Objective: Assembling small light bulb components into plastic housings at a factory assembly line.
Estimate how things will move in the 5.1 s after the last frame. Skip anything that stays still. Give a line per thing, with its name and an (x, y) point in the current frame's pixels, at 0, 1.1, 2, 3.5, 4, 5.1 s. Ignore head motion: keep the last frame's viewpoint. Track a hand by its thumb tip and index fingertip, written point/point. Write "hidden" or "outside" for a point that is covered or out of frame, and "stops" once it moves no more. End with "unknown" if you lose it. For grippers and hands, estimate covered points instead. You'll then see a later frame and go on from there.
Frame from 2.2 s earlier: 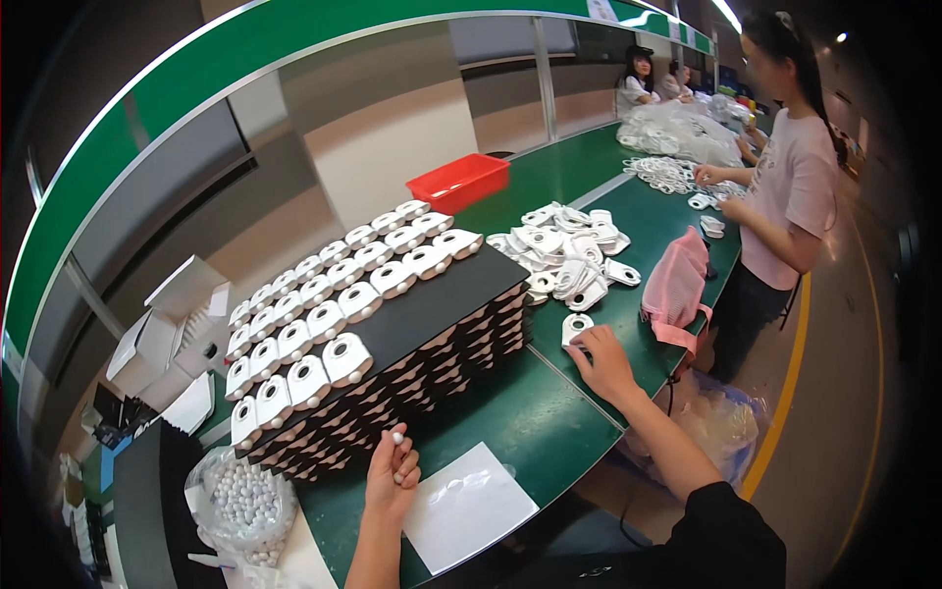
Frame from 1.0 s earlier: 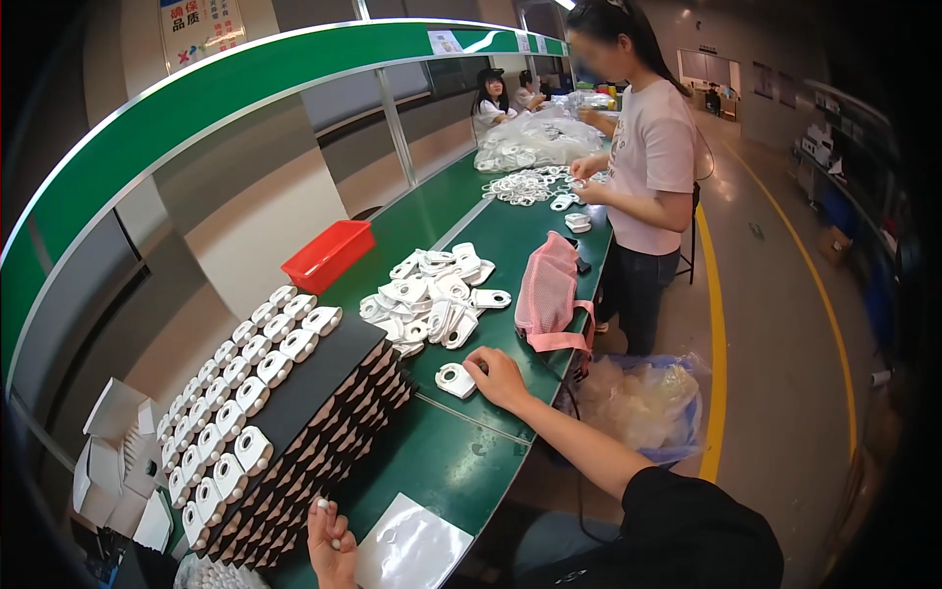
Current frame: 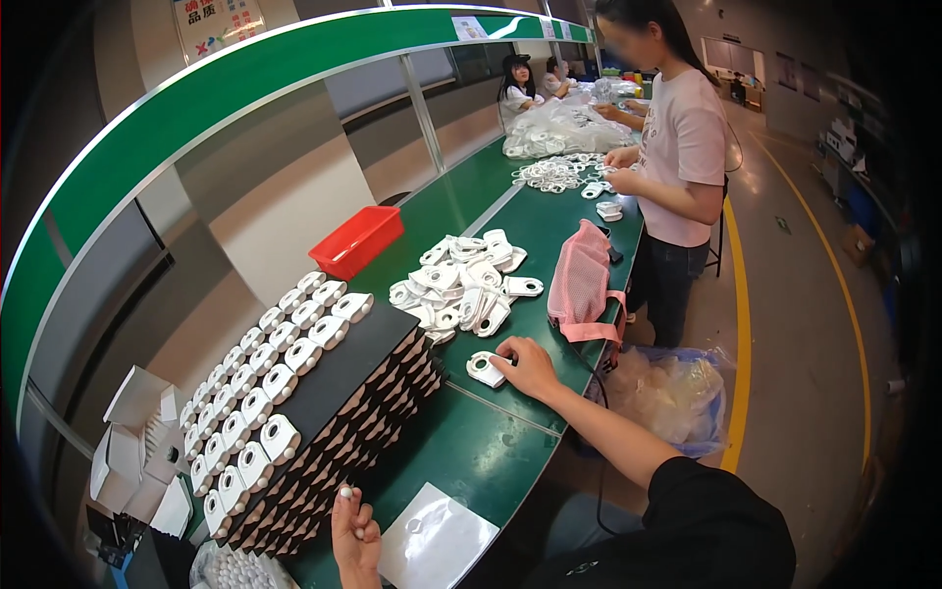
white plastic housing with round hole: (486, 368) (489, 367) (501, 345) (511, 342) (506, 342) (500, 344)
right hand: (495, 360)/(506, 357) (487, 371)/(503, 347) (511, 348)/(516, 339) (520, 346)/(522, 335) (518, 346)/(522, 336) (512, 348)/(516, 339)

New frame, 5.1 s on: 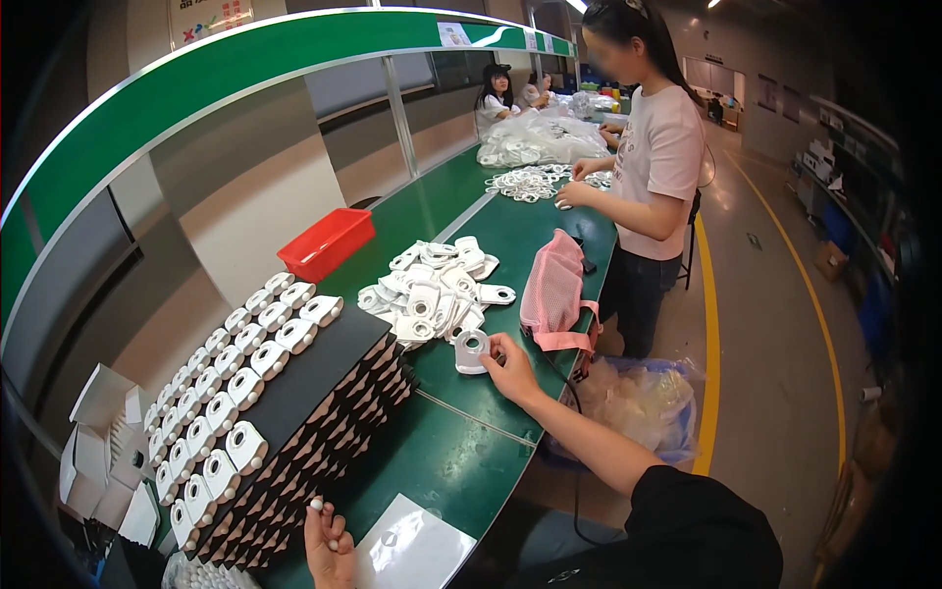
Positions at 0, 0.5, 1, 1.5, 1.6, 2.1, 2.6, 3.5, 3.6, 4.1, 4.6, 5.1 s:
white plastic housing with round hole: (471, 352) (469, 352) (472, 352) (471, 351) (472, 351) (476, 354) (394, 512) (394, 532) (391, 538) (395, 509) (400, 477) (366, 492)
small white bulb: (316, 504) (322, 505) (323, 503) (323, 501) (327, 503) (345, 499) (327, 497) (332, 498) (335, 499) (374, 506) (381, 506) (354, 519)
left hand: (310, 508)/(317, 501) (316, 508)/(321, 503) (316, 509)/(323, 502) (319, 506)/(323, 500) (328, 509)/(323, 499) (345, 502)/(350, 494) (329, 500)/(335, 490) (334, 501)/(337, 488) (338, 503)/(336, 486) (378, 511)/(371, 495) (385, 511)/(378, 502) (386, 513)/(355, 489)
right hand: (483, 357)/(487, 348) (482, 357)/(487, 348) (485, 358)/(489, 348) (482, 356)/(486, 345) (484, 355)/(487, 346) (493, 354)/(493, 345) (416, 506)/(408, 503) (412, 518)/(404, 514) (411, 522)/(400, 518) unknown

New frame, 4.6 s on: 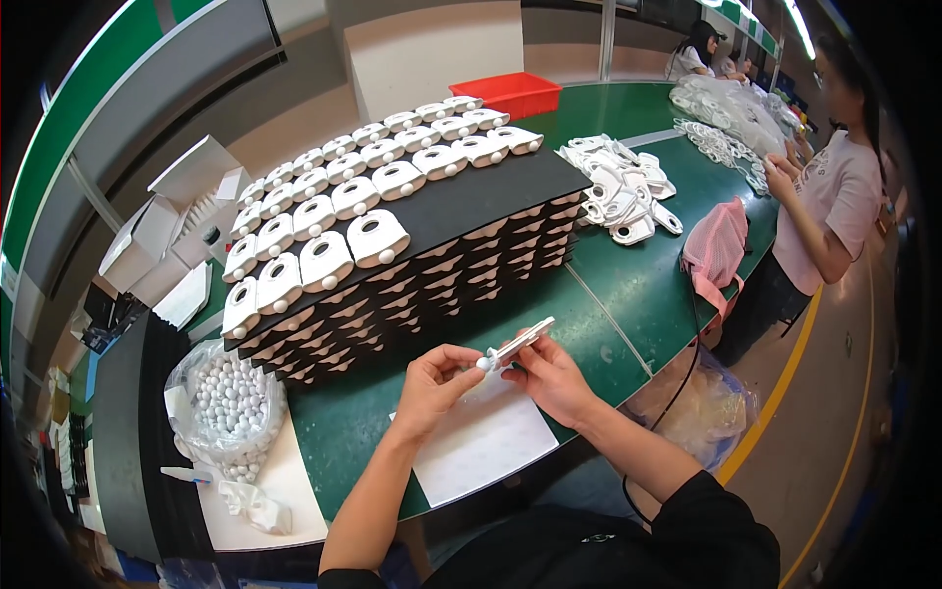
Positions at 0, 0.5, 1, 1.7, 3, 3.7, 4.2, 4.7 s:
white plastic housing with round hole: (521, 342) (488, 341) (429, 214) stops
white plastic housing with round hole: hidden hidden hidden (626, 228) (573, 318) (479, 391) (475, 401) (520, 341)
small white bulb: (484, 364) (455, 366) (443, 232) stops
small white bulb: hidden hidden (419, 374) (414, 342) (430, 337) (432, 332) (432, 333) (464, 354)
left hand: (484, 372)/(481, 358) (484, 375)/(465, 334) (416, 346)/(425, 335) (401, 334)/(422, 341) (428, 342)/(433, 332) (425, 341)/(431, 325) (425, 338)/(432, 321) (463, 364)/(462, 353)
right hand: (526, 348)/(514, 336) (512, 338)/(503, 323) (440, 190)/(438, 189) (632, 237)/(630, 216) (594, 324)/(596, 315) (495, 395)/(492, 383) (494, 398)/(488, 386) (519, 353)/(511, 338)

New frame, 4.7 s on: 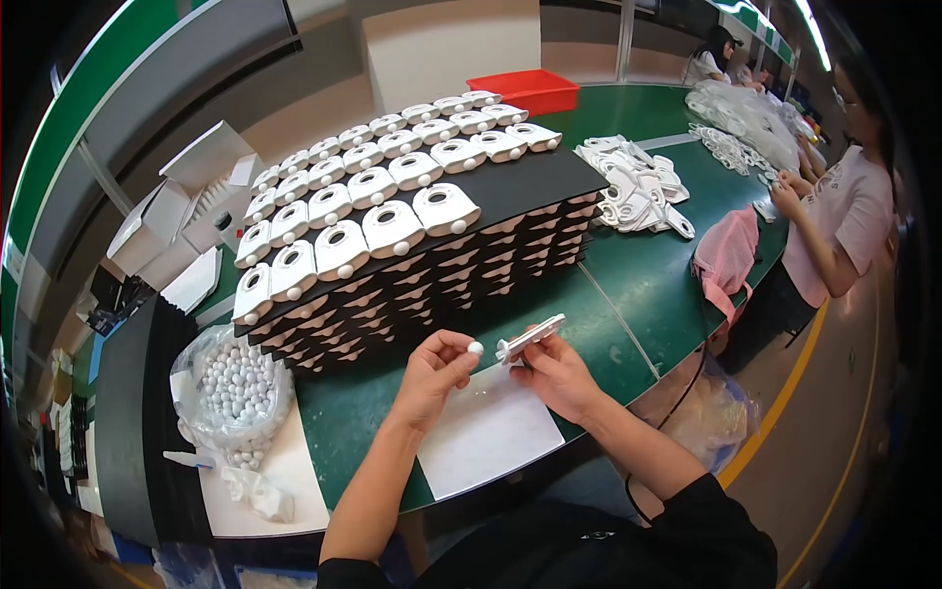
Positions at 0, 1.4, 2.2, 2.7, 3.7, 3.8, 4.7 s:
white plastic housing with round hole: (531, 337) (509, 345) (487, 192) (506, 184) stops
white plastic housing with round hole: hidden hidden hidden (672, 167) (672, 167) (672, 167) (600, 158)
small white bulb: (475, 348) (479, 372) (502, 211) (521, 203) stops
left hand: (475, 357)/(474, 346) (501, 394)/(493, 370) (461, 344)/(462, 330) stops
right hand: (530, 348)/(523, 333) (521, 358)/(512, 337) (502, 173)/(504, 174) (768, 582)/(796, 578) (613, 328)/(624, 321) (537, 234)/(540, 206) (607, 172)/(607, 160)

